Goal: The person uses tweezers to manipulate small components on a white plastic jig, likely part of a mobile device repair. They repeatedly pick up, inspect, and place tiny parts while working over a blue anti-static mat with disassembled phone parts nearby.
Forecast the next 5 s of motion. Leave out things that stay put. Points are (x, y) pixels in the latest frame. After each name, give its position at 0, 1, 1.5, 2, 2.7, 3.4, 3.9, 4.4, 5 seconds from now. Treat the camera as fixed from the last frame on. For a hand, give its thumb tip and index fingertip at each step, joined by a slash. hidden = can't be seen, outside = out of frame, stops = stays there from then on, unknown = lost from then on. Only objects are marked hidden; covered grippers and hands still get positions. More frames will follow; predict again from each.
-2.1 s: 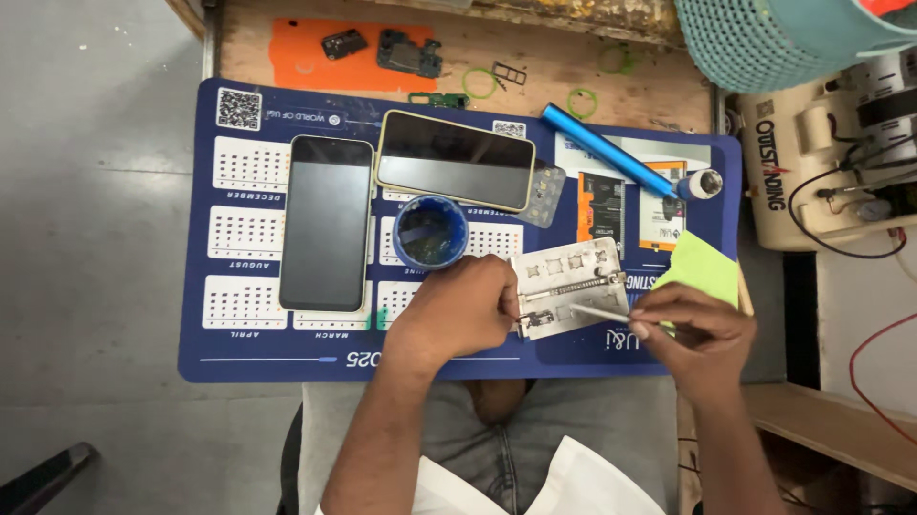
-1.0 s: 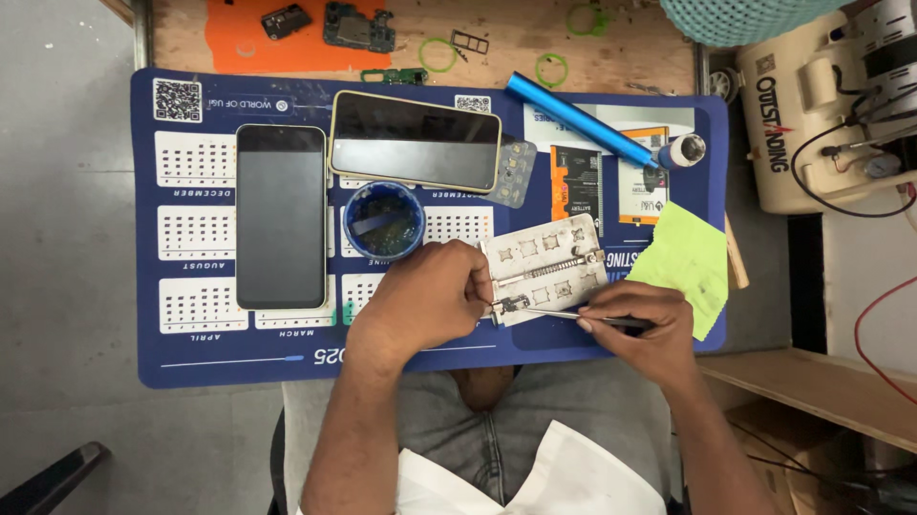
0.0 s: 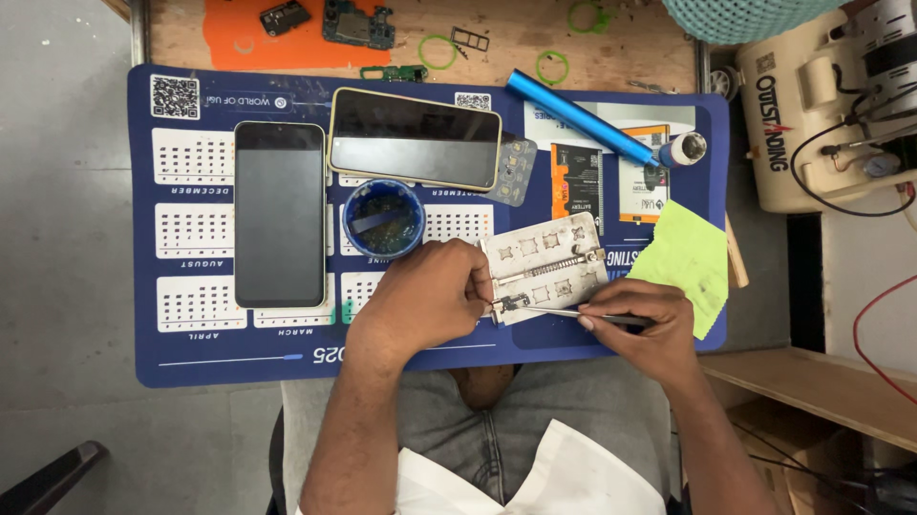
metal tweezers: (587, 315) (586, 314) (596, 311) (594, 309) (595, 311) (595, 313) (604, 315) (475, 261) (490, 260)
right hand: (586, 320)/(586, 306) (585, 323)/(586, 307) (598, 319)/(599, 307) (595, 318)/(596, 304) (594, 317)/(595, 305) (595, 321)/(596, 308) (600, 318)/(603, 307) (499, 273)/(500, 259) (505, 266)/(502, 253)

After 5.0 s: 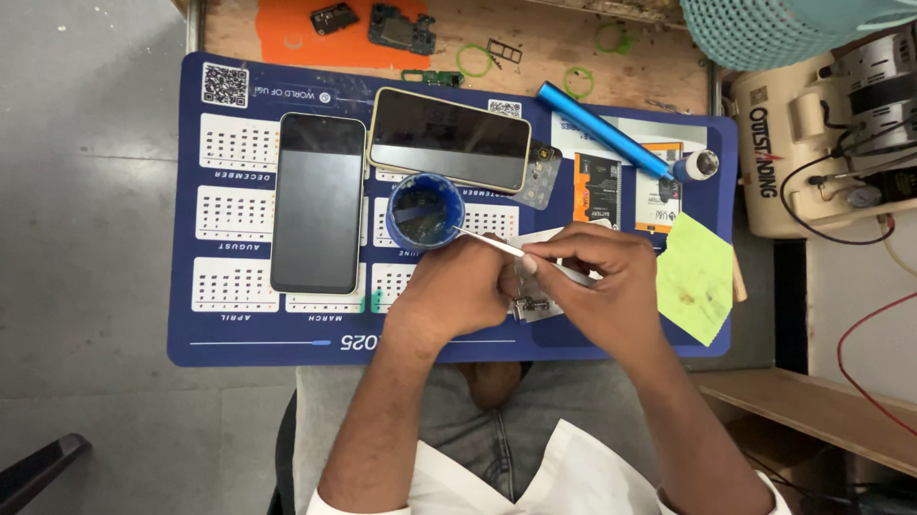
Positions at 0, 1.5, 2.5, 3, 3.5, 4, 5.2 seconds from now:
metal tweezers: (519, 253) (575, 287) (581, 283) (583, 279) (603, 275) (708, 273) hidden
small dark circuit board: (532, 305) (532, 305) (532, 305) (532, 305) (539, 288) (546, 291) hidden
lime green cloth: (695, 278) (695, 278) (695, 278) (695, 278) (695, 278) (695, 278) (695, 252)
left hand: (499, 292)/(504, 280) (495, 295)/(499, 293) (495, 301)/(499, 296) (494, 292)/(502, 287) (536, 286)/(548, 272) (557, 293)/(546, 271) (568, 300)/(554, 282)
right hand: (533, 260)/(531, 247) (559, 313)/(547, 293) (559, 311)/(551, 292) (552, 309)/(550, 284) (575, 300)/(575, 278) (707, 291)/(715, 267) (682, 330)/(669, 257)

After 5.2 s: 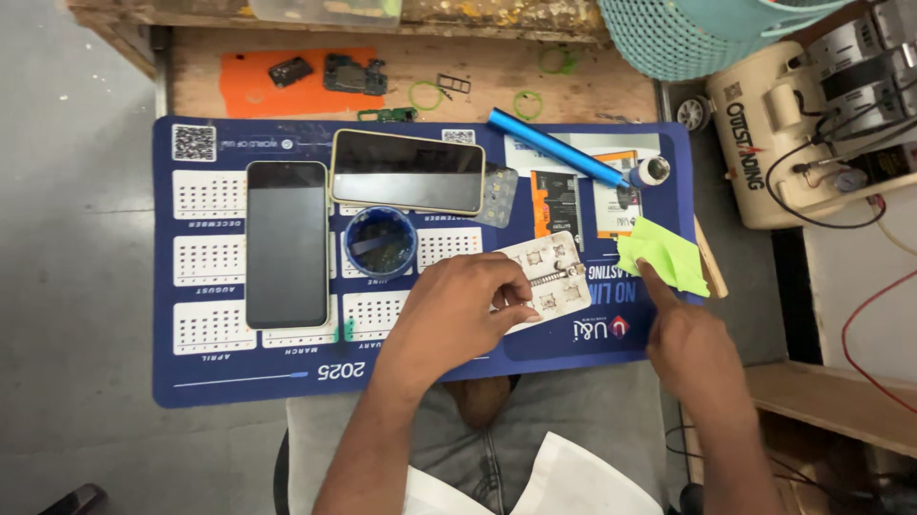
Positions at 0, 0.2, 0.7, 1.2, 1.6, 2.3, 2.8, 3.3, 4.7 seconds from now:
metal tweezers: hidden hidden (648, 309) (611, 357) (587, 389) (585, 375) stops
small dark circuit board: hidden hidden hidden (535, 330) (556, 346) (550, 334) (546, 328) stops
left hand: (533, 316)/(519, 300) (532, 316)/(517, 300) (544, 328)/(538, 307) (540, 341)/(543, 320) (555, 352)/(564, 336) (569, 352)/(582, 336) (570, 345)/(582, 329) (566, 342)/(582, 327) (565, 353)/(573, 334)
right hand: (666, 334)/(643, 262) (673, 351)/(645, 258) (646, 328)/(635, 305) (612, 381)/(597, 346) (603, 423)/(588, 378) (599, 406)/(582, 366) (598, 406)/(582, 365) (595, 406)/(577, 368) (593, 406)/(572, 376)

